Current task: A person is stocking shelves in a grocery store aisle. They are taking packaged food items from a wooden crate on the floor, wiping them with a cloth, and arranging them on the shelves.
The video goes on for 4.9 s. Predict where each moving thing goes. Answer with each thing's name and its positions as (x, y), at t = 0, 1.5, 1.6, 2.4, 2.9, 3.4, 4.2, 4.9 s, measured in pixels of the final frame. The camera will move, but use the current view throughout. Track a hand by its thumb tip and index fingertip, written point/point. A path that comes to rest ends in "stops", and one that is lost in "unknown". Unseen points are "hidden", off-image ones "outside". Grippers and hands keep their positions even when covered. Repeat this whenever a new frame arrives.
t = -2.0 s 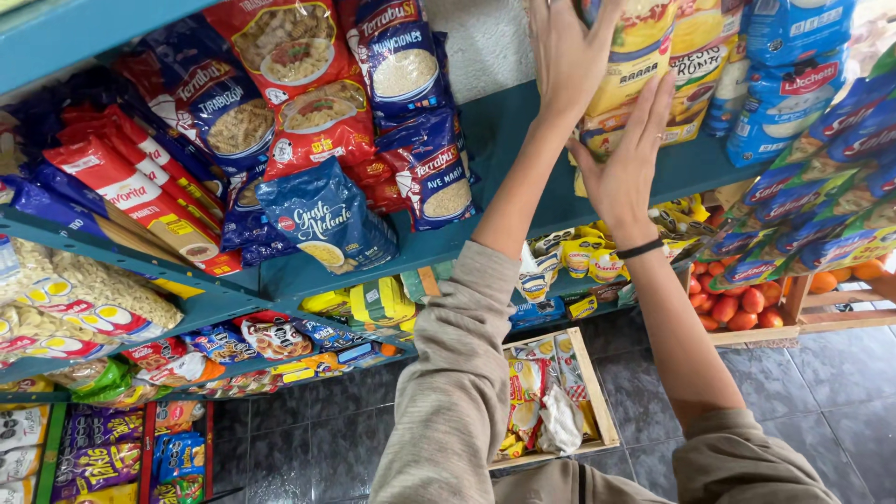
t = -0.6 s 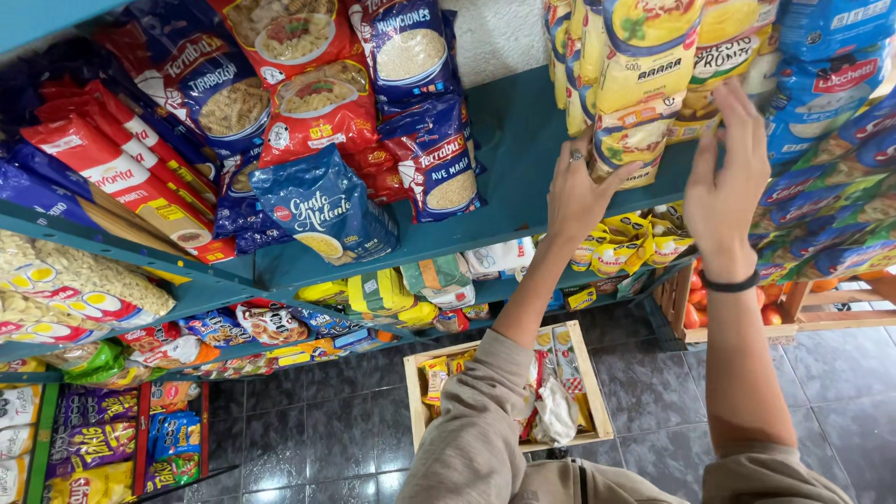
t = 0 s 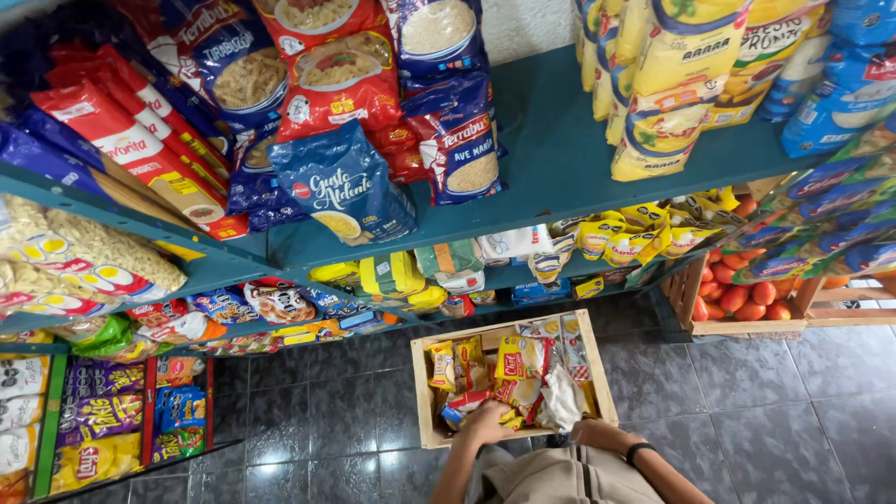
white cloth: (560, 398) (522, 379) (524, 378) (512, 369) (517, 377) stops
white mashed potato pouch with red checks: (543, 339) (543, 339) (543, 339) (540, 344) (572, 352) (549, 353) stops
yellow and red Chef packet: (522, 395) (496, 383) (469, 374) (443, 351) (443, 351) (443, 351) (438, 349) (446, 360)
yellow and red Chef packet: (521, 357) (521, 357) (521, 357) (521, 357) (521, 357) (521, 357) (474, 360) (488, 357)
left hand: (516, 433)/(517, 409) (500, 375)/(488, 371) (472, 373)/(461, 371) (517, 338)/(510, 350) (553, 357)/(543, 356) (490, 398)/(488, 391) (455, 361)/(455, 348) (499, 415)/(502, 398)
right hand: (582, 427)/(581, 434) (551, 403)/(560, 387) (555, 400)/(567, 386) (554, 396)/(563, 382) (559, 400)/(569, 387) (559, 402)/(568, 390) (562, 408)/(571, 396) (555, 406)/(564, 395)

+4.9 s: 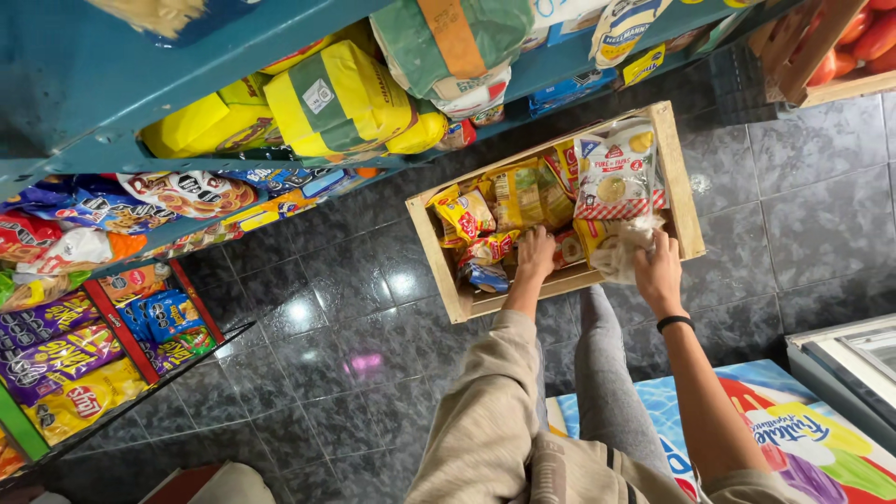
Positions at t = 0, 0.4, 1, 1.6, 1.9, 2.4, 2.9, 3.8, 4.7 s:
white cloth: (623, 249) (620, 284) (499, 303) (471, 396) (431, 447) (315, 411) (211, 409) outside (230, 317)
red Favorita tallarin pasta pack: (564, 249) (543, 290) (447, 395) (411, 401) (372, 428) (156, 393) outside outside outside
left hand: (549, 269)/(549, 246) (541, 321)/(526, 305) outside/(420, 408) outside/(375, 438) outside/(353, 475) outside/(107, 439) outside outside outside
right hand: (640, 252)/(652, 234) (638, 273)/(637, 257) (496, 298)/(506, 251) (465, 408)/(459, 348) outside/(416, 395) (324, 458)/(336, 396) (200, 447)/(221, 376) outside/(13, 281) (232, 323)/(237, 293)

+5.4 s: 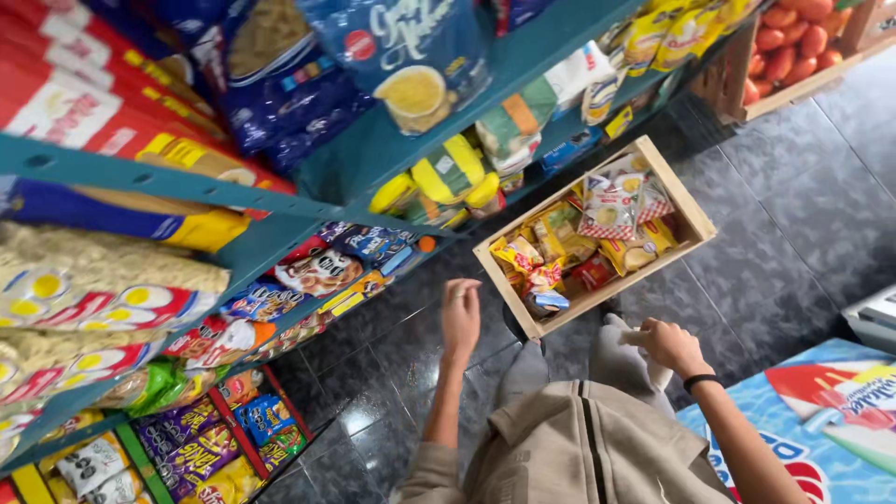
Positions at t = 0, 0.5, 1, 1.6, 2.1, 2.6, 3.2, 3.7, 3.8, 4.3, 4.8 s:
white cloth: (650, 356) (695, 335) (700, 325) (690, 333) (696, 335) (698, 338) (694, 316) (600, 240) (602, 270) (554, 368) (547, 349)
red Favorita tallarin pasta pack: (133, 137) (133, 137) (133, 137) (133, 137) (133, 137) (133, 137) (133, 137) (133, 137) (133, 137) (133, 137) (96, 202)
red Favorita tallarin pasta pack: hidden hidden hidden hidden (649, 226) (646, 232) (615, 259) (574, 303) (558, 321) (518, 317) (527, 306)
white mashed potato pouch with red checks: (610, 206) (615, 207) (618, 211) (553, 251) stops
yellow mashed potato packet: (637, 248) (637, 248) (637, 248) (637, 248) (591, 235) (568, 219) stops
left hand: (475, 290)/(479, 284) (608, 201)/(591, 204) (619, 184)/(582, 202) (623, 246)/(607, 257) (600, 232)/(582, 239) (631, 264)/(616, 241) (607, 284)/(594, 279) (590, 346)/(559, 337) (575, 364)/(542, 358) (315, 322)/(310, 303) (165, 236)/(88, 255)
right hand: (634, 337)/(641, 334) (703, 321)/(694, 318) (707, 311)/(697, 310) (698, 320)/(685, 313) (702, 323)/(691, 316) (702, 327)/(691, 319) (699, 308)/(688, 293) (601, 242)/(595, 229) (588, 249)/(578, 240) (517, 325)/(522, 324) (526, 322)/(542, 335)

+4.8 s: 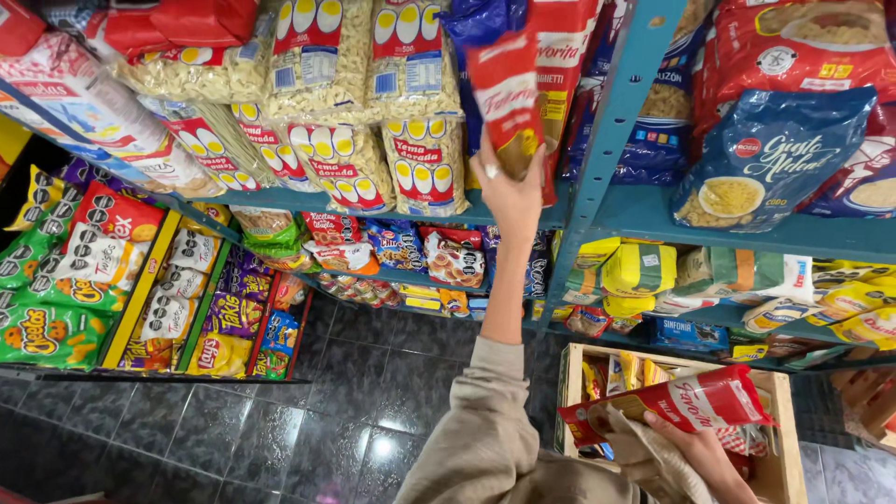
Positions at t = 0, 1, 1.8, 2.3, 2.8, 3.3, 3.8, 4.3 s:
white cloth: (652, 456) (693, 425) outside outside outside outside outside outside
red Favorita tallarin pasta pack: (510, 106) (590, 320) (840, 345) outside outside outside outside outside
red Favorita tallarin pasta pack: (669, 406) (703, 347) outside outside outside outside outside outside
left hand: (542, 152)/(490, 127) (606, 326)/(592, 305) outside outside outside outside outside outside
right hand: (651, 420)/(653, 443) (672, 375)/(671, 358) outside outside outside outside outside (871, 410)/(872, 391)

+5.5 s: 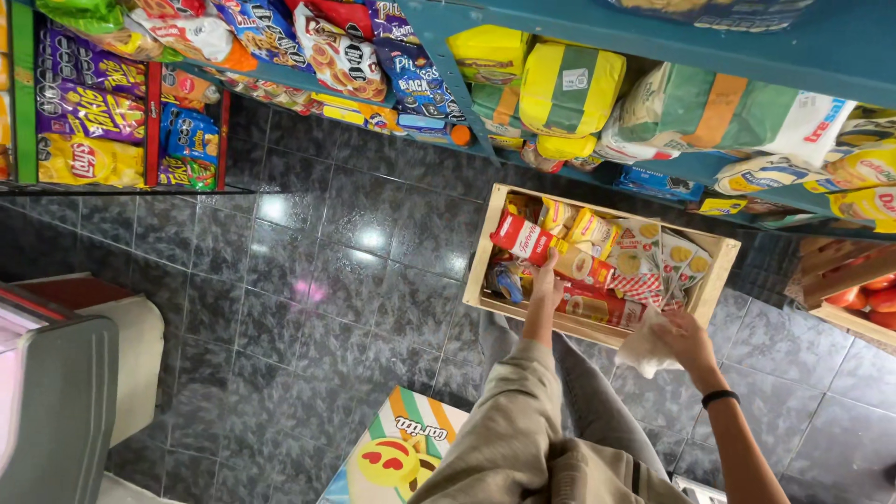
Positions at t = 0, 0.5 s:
white cloth: (647, 344) (637, 314)
red Favorita tallarin pasta pack: (549, 252) (560, 273)
red Favorita tallarin pasta pack: (560, 259) (571, 281)
left hand: (557, 241)/(540, 252) (579, 283)/(556, 276)
right hand: (647, 325)/(662, 312) (644, 310)/(653, 288)

